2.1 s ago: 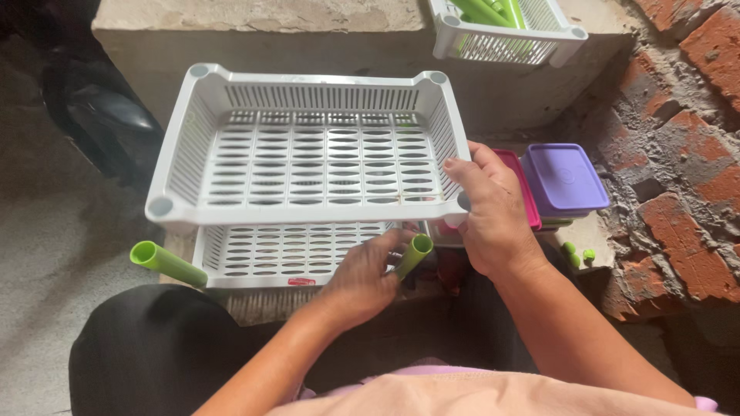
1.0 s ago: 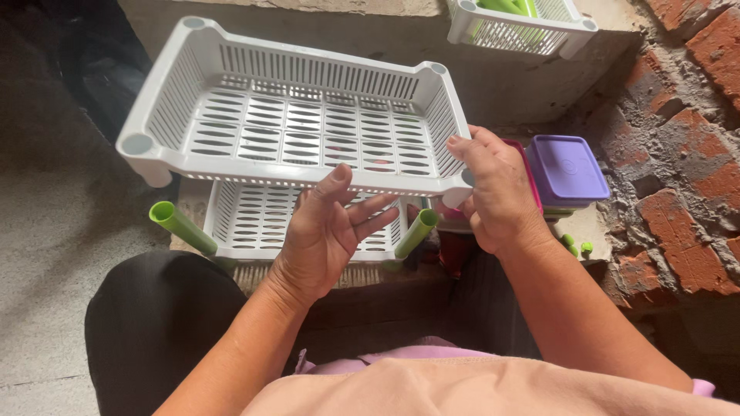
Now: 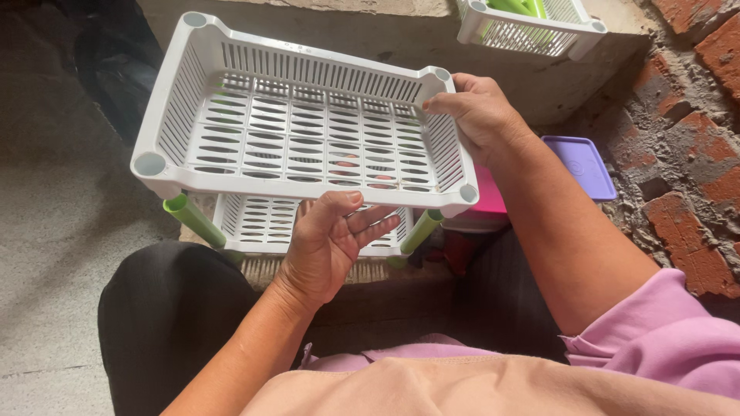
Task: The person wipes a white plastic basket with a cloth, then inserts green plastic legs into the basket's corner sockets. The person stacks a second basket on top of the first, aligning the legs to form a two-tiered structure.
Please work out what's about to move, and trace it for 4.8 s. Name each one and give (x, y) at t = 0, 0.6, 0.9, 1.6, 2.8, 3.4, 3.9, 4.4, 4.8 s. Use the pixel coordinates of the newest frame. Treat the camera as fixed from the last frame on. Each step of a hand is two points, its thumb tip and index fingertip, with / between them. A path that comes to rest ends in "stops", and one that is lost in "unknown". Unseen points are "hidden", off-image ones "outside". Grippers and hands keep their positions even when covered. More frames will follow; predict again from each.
white slotted plastic basket: (308, 125) (315, 133) (311, 130) (315, 130) (315, 141) (317, 143) (324, 142) (330, 145) (333, 140)
white basket with green legs and red label: (283, 226) (283, 226) (283, 226) (283, 226) (290, 241) (277, 249) (354, 216) (299, 237) (306, 228)
left hand: (352, 196)/(375, 171) (345, 190)/(371, 175) (345, 184)/(366, 174) (338, 176)/(352, 173) (220, 201)/(208, 187) (244, 198)/(218, 181) (240, 197)/(226, 195) (239, 212)/(232, 201) (233, 222)/(239, 206)
right hand: (430, 103)/(425, 93) (423, 84)/(425, 102) (421, 86)/(425, 102) (423, 92)/(431, 102) (195, 220)/(208, 189) (157, 187)/(218, 187) (161, 197)/(217, 195) (131, 169)/(159, 80) (181, 129)/(203, 52)

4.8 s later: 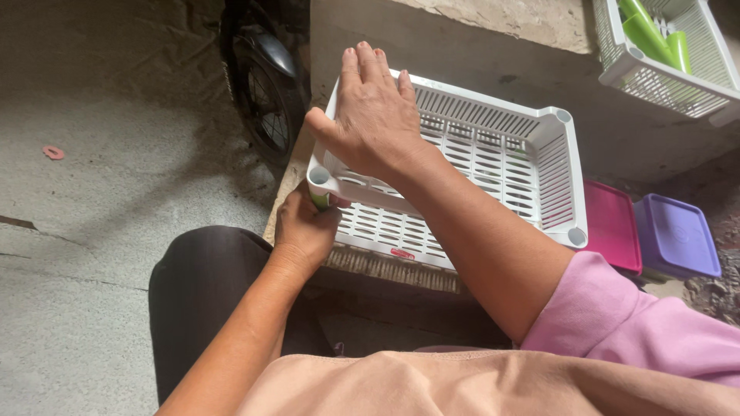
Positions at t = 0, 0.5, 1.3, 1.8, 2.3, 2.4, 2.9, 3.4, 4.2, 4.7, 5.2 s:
white slotted plastic basket: (449, 159) (446, 160) (414, 152) (408, 148) (410, 148) (414, 147) (414, 147) (419, 145) (433, 142) (437, 141) (416, 141)
white basket with green legs and red label: (399, 233) (395, 232) (389, 229) (385, 235) (380, 233) (384, 230) (382, 227) (395, 223) (414, 219) (417, 220) (400, 225)
left hand: (332, 209)/(339, 195) (337, 207)/(337, 192) (304, 183)/(306, 153) (277, 159)/(292, 147) (274, 161)/(300, 155) (278, 157)/(304, 150) (278, 157)/(291, 140) (325, 181)/(318, 152) (317, 153)/(349, 132) (322, 151)/(336, 145) (326, 27)/(330, 65)
right hand: (324, 117)/(358, 52) (319, 115)/(357, 55) (555, 103)/(564, 87) (535, 107)/(515, 134) (550, 119)/(547, 114) (555, 140)/(573, 132) (505, 188)/(569, 131) (509, 177)/(568, 118) (516, 161)/(550, 127) (520, 170)/(561, 126) (510, 124)/(550, 106)

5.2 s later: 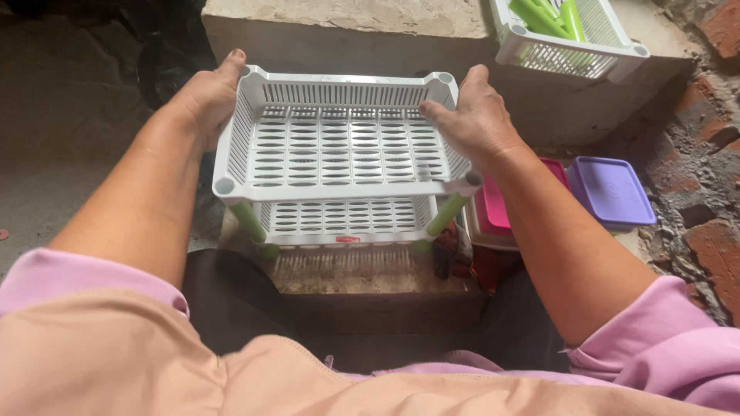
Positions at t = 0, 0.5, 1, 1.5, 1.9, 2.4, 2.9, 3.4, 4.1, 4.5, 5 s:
white slotted plastic basket: (347, 139) (342, 145) (346, 141) (346, 141) (347, 139) (355, 136) (360, 138) (355, 143) (357, 132) (362, 126) (362, 126)
left hand: (236, 51)/(256, 85) (243, 60)/(249, 87) (267, 90)/(232, 62) (254, 91)/(223, 65) (250, 105)/(223, 58) (256, 111)/(231, 56) (254, 113)/(232, 55) (265, 127)/(254, 77) (251, 90)/(240, 96) (234, 104)/(210, 103) (234, 119)/(208, 101)
right hand: (424, 105)/(459, 82) (413, 123)/(451, 69) (415, 128)/(457, 61) (419, 109)/(454, 56) (433, 133)/(470, 84) (434, 131)/(465, 89) (434, 60)/(435, 86) (435, 76)/(429, 95) (563, 7)/(555, 31) (574, 34)/(560, 70) (547, 36)/(570, 7)

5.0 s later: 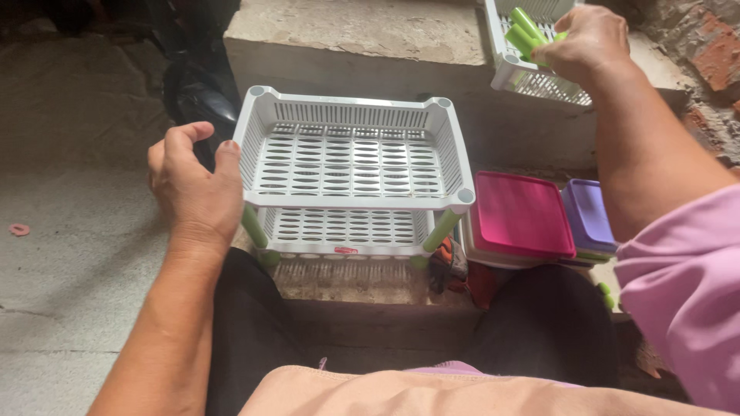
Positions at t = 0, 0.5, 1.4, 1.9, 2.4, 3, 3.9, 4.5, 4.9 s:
white slotted plastic basket: (353, 153) (353, 153) (356, 171) (351, 172) (351, 174) (349, 170) (352, 168) (355, 173) (359, 177)
green plastic tube leg: (561, 38) (557, 69) (544, 166) (539, 183) (548, 180) (505, 176) (512, 183) (506, 194) (506, 194)
left hand: (231, 146)/(207, 130) (413, 215)/(404, 178) (466, 260)/(443, 174) (469, 260)/(437, 175) (469, 260)/(435, 178) (469, 258)/(435, 177) (449, 258)/(439, 176) (452, 266)/(437, 180) (457, 268)/(438, 183)
right hand: (538, 57)/(560, 29) (567, 37)/(585, 10) (558, 108)/(546, 152) (540, 145)/(534, 179) (574, 130)/(555, 170) (488, 139)/(493, 169) (482, 167)/(500, 168) (535, 38)/(543, 35) (542, 36)/(543, 38)

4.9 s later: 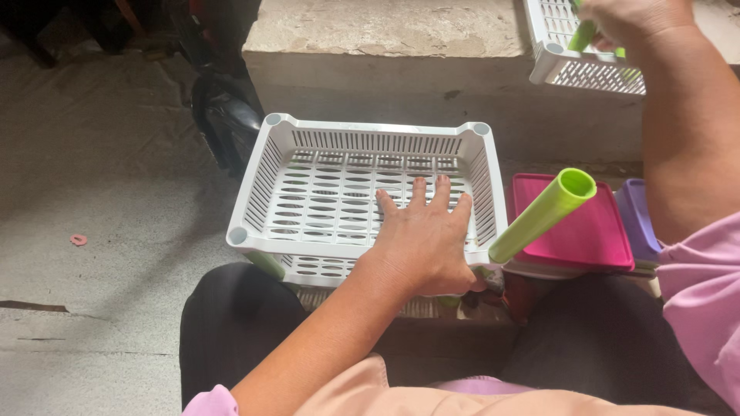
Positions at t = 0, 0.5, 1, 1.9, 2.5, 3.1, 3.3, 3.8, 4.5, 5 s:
white slotted plastic basket: (370, 192) (364, 188) (359, 190) (354, 192) (354, 193) (355, 194) (358, 194) (357, 191) (352, 193) (364, 188)
green plastic tube leg: (590, 23) (552, 79) (542, 80) (504, 72) (504, 72) (500, 88) (501, 89) (492, 93) (501, 87) (501, 87)
green plastic tube leg: hidden hidden hidden (590, 41) (590, 41) hidden hidden hidden hidden (608, 20)
left hand: (478, 288)/(460, 193) (476, 288)/(458, 193) (475, 288)/(457, 194) (467, 284)/(458, 187) (460, 280)/(457, 189) (467, 277)/(457, 188) (473, 280)/(459, 190) (472, 275)/(457, 183) (470, 286)/(456, 189) (475, 287)/(456, 196)
right hand: (583, 21)/(584, 22) (551, 74)/(556, 49) (548, 13)/(543, 57) (478, 33)/(485, 71) (484, 31)/(480, 73) (464, 74)/(456, 69) (470, 59)/(451, 62) (480, 47)/(491, 85) (565, 23)/(551, 37) (594, 52)/(601, 33)

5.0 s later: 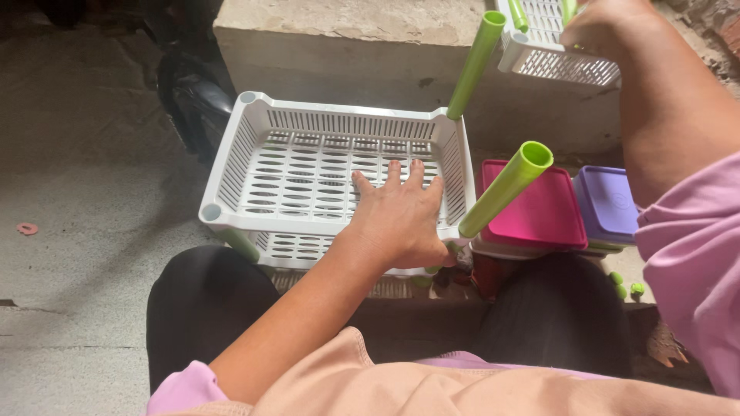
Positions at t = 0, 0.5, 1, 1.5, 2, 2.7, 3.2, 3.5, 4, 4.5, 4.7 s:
white slotted plastic basket: (342, 171) (343, 170) (357, 164) (371, 179) (378, 172) (380, 168) (380, 166) (392, 165) (368, 159) (347, 175) (347, 175)
green plastic tube leg: (570, 14) (465, 55) (218, 153) (193, 161) (182, 179) (168, 186) (184, 177) (191, 169) (177, 166) stops
left hand: (450, 264)/(431, 179) (397, 185)/(390, 156) (201, 185)/(251, 183) (217, 187)/(274, 189) (222, 187)/(273, 188) (223, 185)/(273, 184) (221, 189)/(270, 188) (225, 188)/(277, 193) (215, 179)/(264, 167) (221, 220)/(169, 198) (345, 215)/(327, 190)

